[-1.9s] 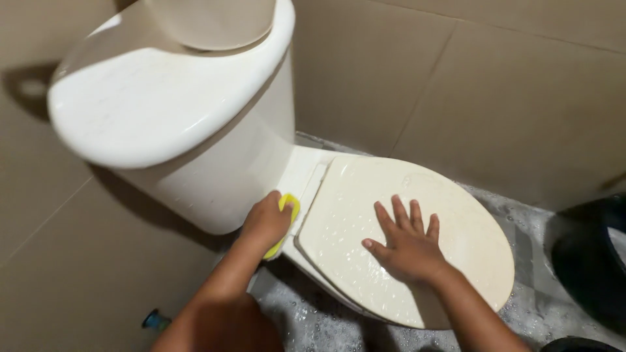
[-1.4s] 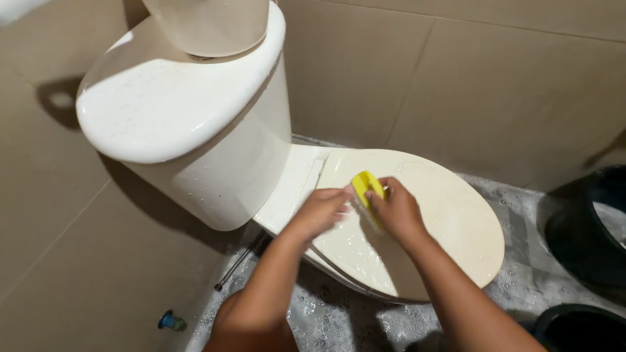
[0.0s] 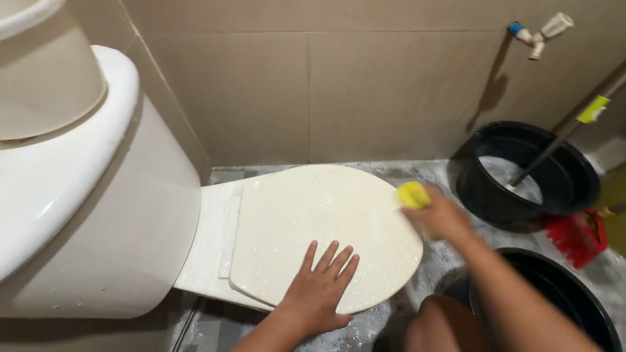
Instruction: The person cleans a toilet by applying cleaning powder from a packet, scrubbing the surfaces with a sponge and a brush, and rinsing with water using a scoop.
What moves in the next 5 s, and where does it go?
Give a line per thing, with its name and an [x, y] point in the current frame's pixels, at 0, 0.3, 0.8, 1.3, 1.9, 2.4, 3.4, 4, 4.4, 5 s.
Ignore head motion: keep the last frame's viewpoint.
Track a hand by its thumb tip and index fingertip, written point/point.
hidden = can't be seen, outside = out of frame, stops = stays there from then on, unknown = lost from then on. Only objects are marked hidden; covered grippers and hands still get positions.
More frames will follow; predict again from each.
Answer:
yellow scrub brush: [416, 201] [457, 200] [345, 213] [258, 287] [267, 191] [266, 171] [298, 169] [378, 251] [361, 239] [399, 196]
cream toilet lid: [325, 238] [334, 230] [166, 164] [126, 169] stops
left hand: [349, 324]/[355, 260] [347, 311]/[362, 253] [155, 269]/[106, 221] [99, 275]/[1, 239] [238, 257]/[237, 232] [257, 236]/[256, 218] [262, 232]/[264, 221] [259, 236]/[260, 220] [260, 235]/[261, 217] [300, 282]/[273, 225]
right hand: [402, 211]/[419, 193] [449, 186]/[449, 186] [332, 209]/[339, 197] [263, 303]/[270, 273] [257, 211]/[277, 201] [254, 184]/[271, 187] [290, 180]/[305, 179] [376, 269]/[394, 261] [361, 253]/[372, 245] [392, 210]/[410, 203]

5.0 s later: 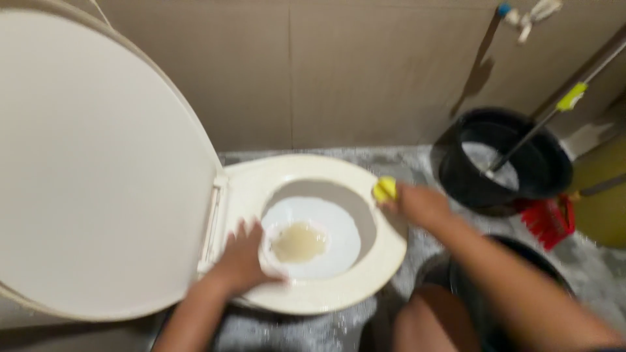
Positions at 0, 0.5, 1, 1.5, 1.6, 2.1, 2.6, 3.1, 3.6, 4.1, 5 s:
yellow scrub brush: [387, 192] [378, 235] [358, 258] [256, 267] [241, 224] [235, 260] [242, 217] [239, 205] [232, 193] [254, 194] [285, 169]
left hand: [285, 283]/[257, 223] [285, 326]/[278, 252] [285, 317]/[262, 244] [235, 304]/[230, 293] [226, 310]/[222, 307] [230, 311]/[218, 296] [228, 304]/[217, 288] [283, 267]/[270, 239] [273, 261]/[270, 243] [269, 253]/[255, 234] [238, 176]/[245, 172]
right hand: [381, 206]/[399, 198] [373, 249]/[392, 247] [345, 276]/[363, 271] [260, 289]/[269, 270] [243, 250]/[255, 234] [249, 262]/[241, 251] [248, 247]/[248, 241] [244, 235]/[248, 225] [232, 204]/[238, 194] [259, 207]/[265, 197] [287, 178]/[291, 178]

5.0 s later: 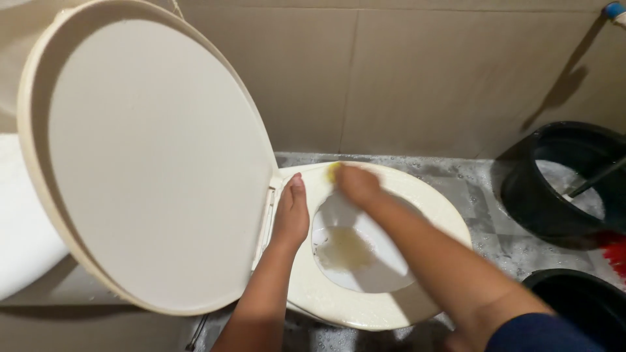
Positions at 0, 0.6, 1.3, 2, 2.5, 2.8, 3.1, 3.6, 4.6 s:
yellow scrub brush: [335, 174] [349, 155] [313, 165] [345, 286] [313, 275] [390, 295] [379, 289] [416, 233] [440, 203]
right hand: [338, 184]/[341, 185] [348, 154]/[352, 159] [313, 161]/[318, 159] [346, 291]/[353, 292] [313, 276]/[322, 281] [377, 302]/[382, 300] [385, 296]/[381, 285] [421, 241]/[423, 242] [438, 196]/[443, 197]

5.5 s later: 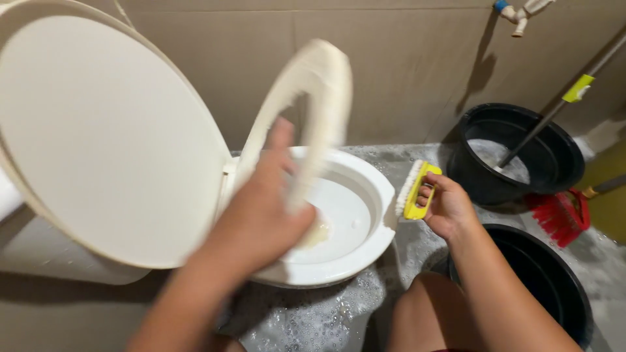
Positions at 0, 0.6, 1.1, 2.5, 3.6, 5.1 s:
yellow scrub brush: [419, 190] [256, 275] [241, 271] [252, 151] [288, 148] [377, 223]
cream toilet seat ring: [291, 142] [158, 141] [136, 153] stops
left hand: [303, 210]/[274, 127] [75, 152]/outside [200, 165]/[199, 127] [266, 228]/[254, 205] [270, 227]/[252, 201] [287, 214]/[259, 192]
right hand: [429, 174]/[426, 177] [264, 293]/[255, 273] [245, 286]/[241, 267] [253, 165]/[250, 147] [290, 160]/[290, 146] [370, 234]/[387, 218]

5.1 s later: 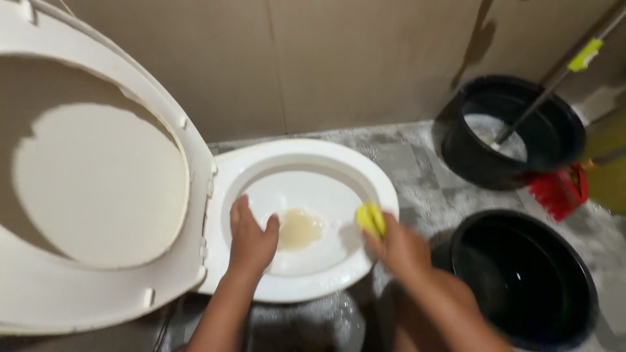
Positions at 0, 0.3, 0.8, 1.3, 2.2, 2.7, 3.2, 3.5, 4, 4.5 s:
yellow scrub brush: [372, 221] [353, 247] [382, 271] [312, 305] [270, 265] [262, 172] [262, 176] [346, 158] [348, 164] [291, 258]
left hand: [274, 219]/[242, 197] [275, 207]/[244, 187] [271, 216]/[244, 198] [268, 215]/[247, 199] [223, 211]/[227, 196] [246, 227]/[236, 222] [241, 228]/[235, 221] [242, 226]/[234, 220] [245, 227]/[238, 223] [235, 231]/[226, 219]
right hand: [365, 234]/[382, 215] [348, 264]/[367, 238] [374, 265]/[385, 264] [320, 322]/[322, 321] [287, 284]/[278, 264] [257, 182]/[262, 179] [258, 185]/[261, 181] [341, 166]/[340, 160] [338, 187]/[336, 184] [266, 262]/[288, 259]

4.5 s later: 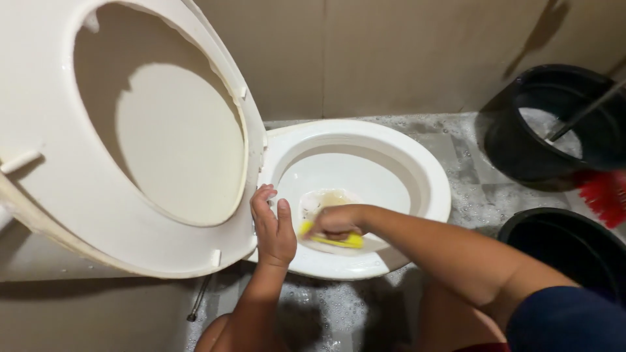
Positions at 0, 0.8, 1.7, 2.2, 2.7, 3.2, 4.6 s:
yellow scrub brush: [331, 236] [283, 154] [154, 232] [48, 65] [179, 1] outside [262, 168]
left hand: [283, 203]/[272, 191] [286, 204]/[268, 189] outside outside outside outside outside
right hand: [306, 237]/[327, 237] [275, 169]/[288, 163] [147, 273]/[187, 253] outside/[6, 26] outside outside [251, 141]/[253, 152]

